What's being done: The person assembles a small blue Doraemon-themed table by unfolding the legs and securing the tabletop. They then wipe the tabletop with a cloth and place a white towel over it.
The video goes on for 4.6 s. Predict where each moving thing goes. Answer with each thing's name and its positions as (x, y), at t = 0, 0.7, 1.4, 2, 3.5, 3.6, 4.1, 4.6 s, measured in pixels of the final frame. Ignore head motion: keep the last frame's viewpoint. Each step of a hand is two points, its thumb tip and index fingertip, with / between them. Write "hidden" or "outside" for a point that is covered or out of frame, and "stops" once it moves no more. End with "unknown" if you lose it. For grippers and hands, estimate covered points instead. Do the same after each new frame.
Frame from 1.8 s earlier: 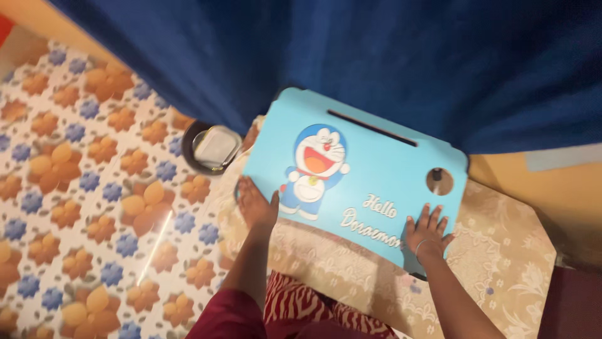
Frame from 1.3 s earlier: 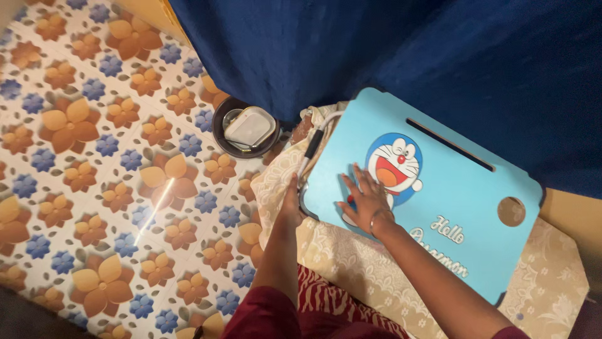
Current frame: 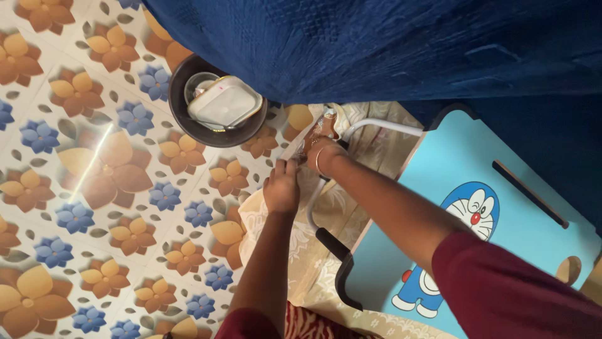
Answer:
blue Doraemon folding lap table: (470, 231) (470, 231) (475, 238) (488, 253) (522, 314) (511, 303) (526, 307) (469, 249)
beige floral tablecloth: (325, 226) (320, 227) outside stops
left hand: (297, 171)/(294, 165) (274, 164)/(260, 155) (310, 189)/(304, 172) (319, 184)/(316, 175) (390, 232)/(371, 215) (379, 222)/(358, 209) (385, 274)/(375, 234) (363, 283)/(338, 254)
right hand: (325, 163)/(324, 160) (336, 159)/(334, 157) (382, 185)/(387, 183) (382, 200)/(392, 204) (501, 319)/(530, 314) (506, 333)/(534, 328) (480, 334)/(516, 313) (476, 320)/(513, 295)

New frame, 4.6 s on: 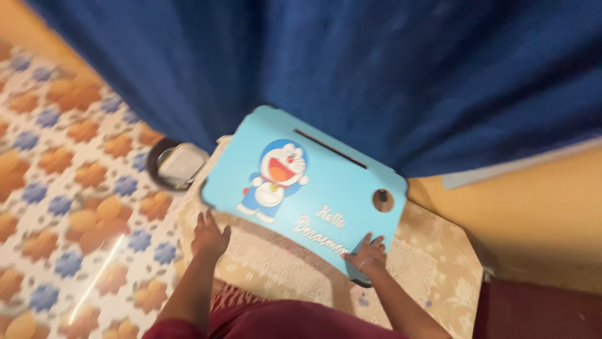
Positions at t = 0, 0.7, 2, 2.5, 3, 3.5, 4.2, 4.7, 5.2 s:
blue Doraemon folding lap table: (306, 193) (293, 192) (351, 208) (311, 214) (260, 199) (282, 205) (298, 217) (289, 209) (284, 209)
left hand: (229, 229)/(207, 210) (228, 209)/(226, 207) (257, 144)/(264, 152) (290, 165)/(289, 176) (304, 181)/(302, 189) (246, 129)/(238, 145) (223, 132)/(224, 145) (193, 119)/(220, 121) (193, 118)/(193, 97)
right hand: (342, 257)/(371, 232) (231, 206)/(210, 188) (333, 219)/(320, 211) (352, 279)/(345, 274) (339, 225)/(361, 211) (315, 234)/(330, 186) (309, 241)/(332, 189) (296, 224)/(323, 178) (292, 217)/(320, 172)

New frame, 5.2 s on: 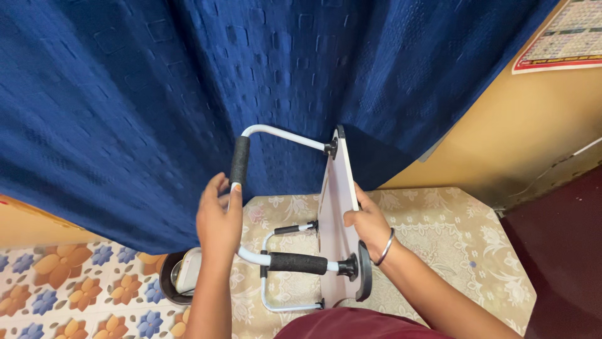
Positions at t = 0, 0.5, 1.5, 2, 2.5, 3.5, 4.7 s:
blue Doraemon folding lap table: (337, 221) (317, 215) (276, 191) (289, 193) (306, 205) (298, 231) (308, 273)
left hand: (238, 186)/(228, 174) (333, 233)/(305, 215) (235, 196)/(240, 198) (201, 195)/(206, 191) (224, 233)/(215, 237) (249, 202)/(272, 200) (295, 246)/(274, 237)
right hand: (347, 223)/(344, 181) (302, 195)/(314, 161) (341, 225)/(344, 236) (365, 222)/(361, 231) (392, 198)/(402, 208) (326, 224)/(331, 215) (315, 162)/(326, 157)

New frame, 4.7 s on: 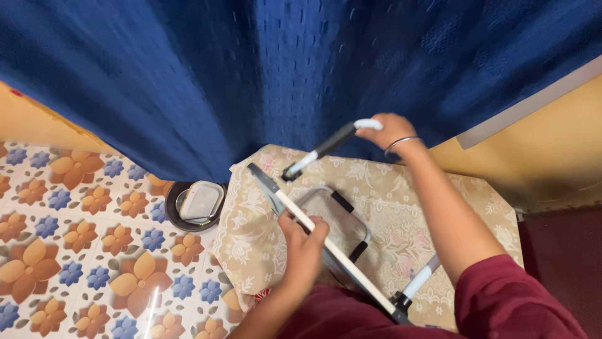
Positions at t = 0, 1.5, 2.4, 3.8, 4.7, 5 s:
blue Doraemon folding lap table: (329, 252) (333, 245) (345, 244) (351, 238) (358, 241) (356, 242)
left hand: (324, 223)/(300, 209) (333, 158)/(315, 158) (345, 138)/(328, 141) (345, 126)/(333, 128) (319, 146)/(329, 153) (330, 167)/(335, 159)
right hand: (358, 133)/(370, 130) (368, 141)/(380, 127) (437, 229)/(441, 206) (421, 233)/(448, 204) (320, 174)/(339, 144) (319, 176)/(337, 149)

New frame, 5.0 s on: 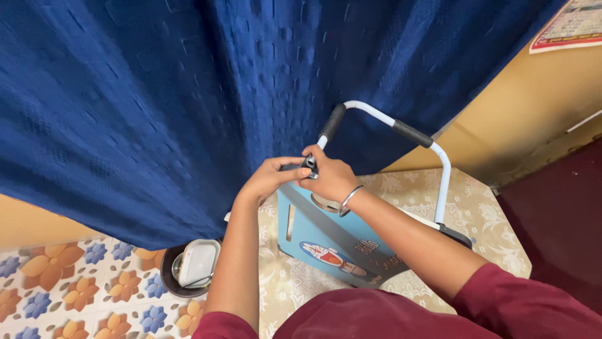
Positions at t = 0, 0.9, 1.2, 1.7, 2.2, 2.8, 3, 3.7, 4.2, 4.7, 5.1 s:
blue Doraemon folding lap table: (348, 234) (351, 232) (334, 228) (332, 225) (365, 204) (361, 204) (354, 206) (349, 214) (346, 214) (340, 214) (337, 216)
left hand: (306, 172)/(308, 164) (301, 173)/(296, 172) (319, 153)/(311, 151) (331, 158)/(318, 158) (382, 116)/(361, 121) (418, 139)/(390, 137) (412, 147)/(383, 144) (419, 153)/(399, 145) (418, 164)/(404, 162) (414, 152)/(409, 142) (362, 178)/(355, 166)
right hand: (298, 183)/(307, 154) (305, 185)/(311, 155) (324, 171)/(332, 144) (368, 208)/(371, 182) (404, 172)/(412, 176) (418, 178)/(417, 193) (416, 181)/(412, 196) (435, 246)/(419, 258) (427, 249)/(414, 258) (437, 252)/(431, 258) (416, 209)/(422, 204)

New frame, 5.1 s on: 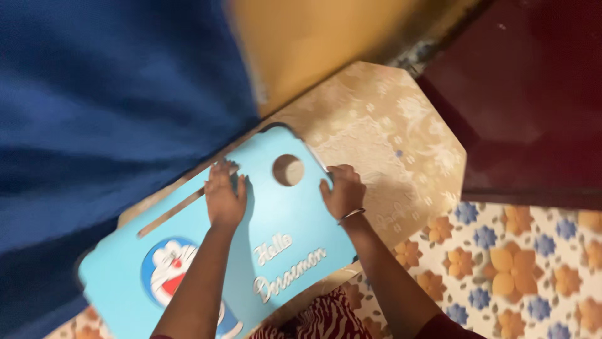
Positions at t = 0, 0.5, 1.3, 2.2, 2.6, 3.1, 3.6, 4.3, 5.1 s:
blue Doraemon folding lap table: (226, 247) (227, 234) (190, 245) (184, 244) (184, 251) (181, 256) (176, 267) (237, 249) (254, 243)
left hand: (242, 178)/(229, 162) (142, 277)/(125, 275) (197, 279)/(204, 276) (175, 280)/(188, 277) (169, 282)/(176, 284) (156, 291)/(156, 290) (114, 309)/(98, 307) (160, 289)/(131, 306) (187, 292)/(148, 300)
right hand: (324, 183)/(330, 171) (197, 264)/(190, 247) (127, 336)/(140, 324) (110, 332)/(118, 326) (109, 333)/(120, 326) (105, 338)/(117, 332) (131, 307)/(121, 297) (325, 193)/(346, 189) (359, 185)/(356, 203)

